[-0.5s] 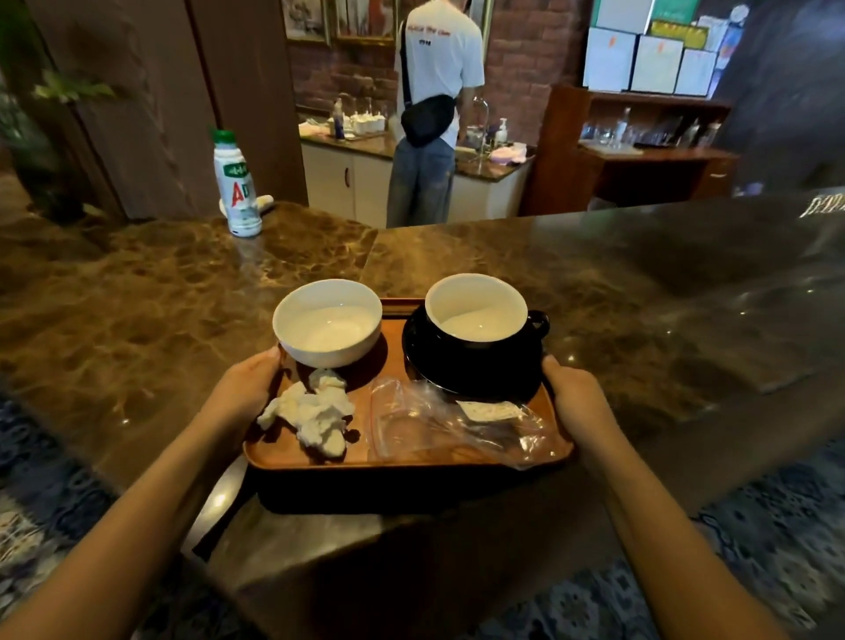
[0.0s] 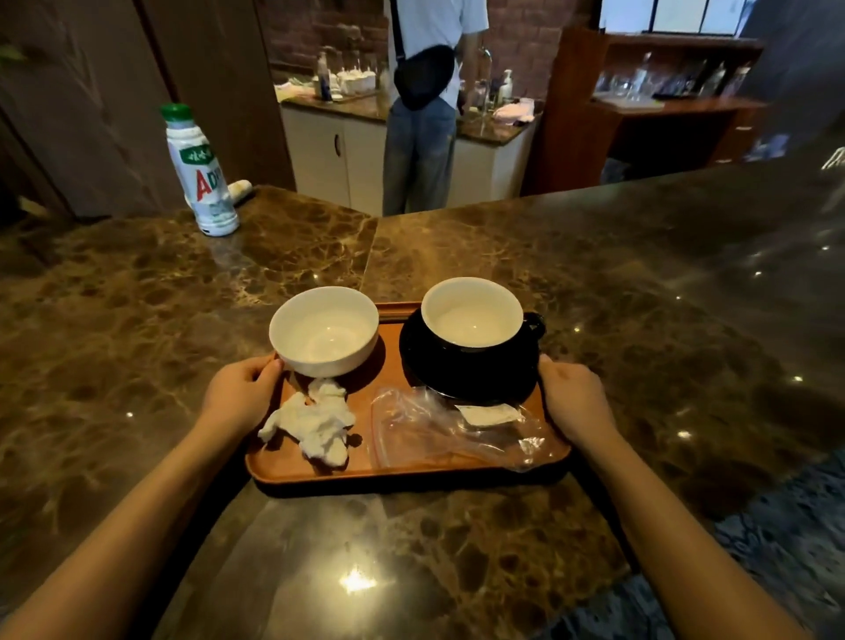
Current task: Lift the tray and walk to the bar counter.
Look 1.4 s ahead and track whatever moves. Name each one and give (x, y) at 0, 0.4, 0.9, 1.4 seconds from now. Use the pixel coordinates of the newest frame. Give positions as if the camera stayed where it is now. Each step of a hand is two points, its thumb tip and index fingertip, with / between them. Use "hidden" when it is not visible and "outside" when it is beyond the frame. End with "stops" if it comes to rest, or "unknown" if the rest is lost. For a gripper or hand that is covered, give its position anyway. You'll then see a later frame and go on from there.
brown serving tray with dishes and trash: (407, 396) (399, 382) (393, 380) (392, 378)
left hand: (276, 357)/(286, 360) (278, 342)/(288, 345) (274, 342)/(276, 347) (276, 366)/(275, 341)
right hand: (543, 349)/(531, 390) (527, 341)/(532, 384) (517, 338)/(525, 373) (538, 374)/(531, 383)

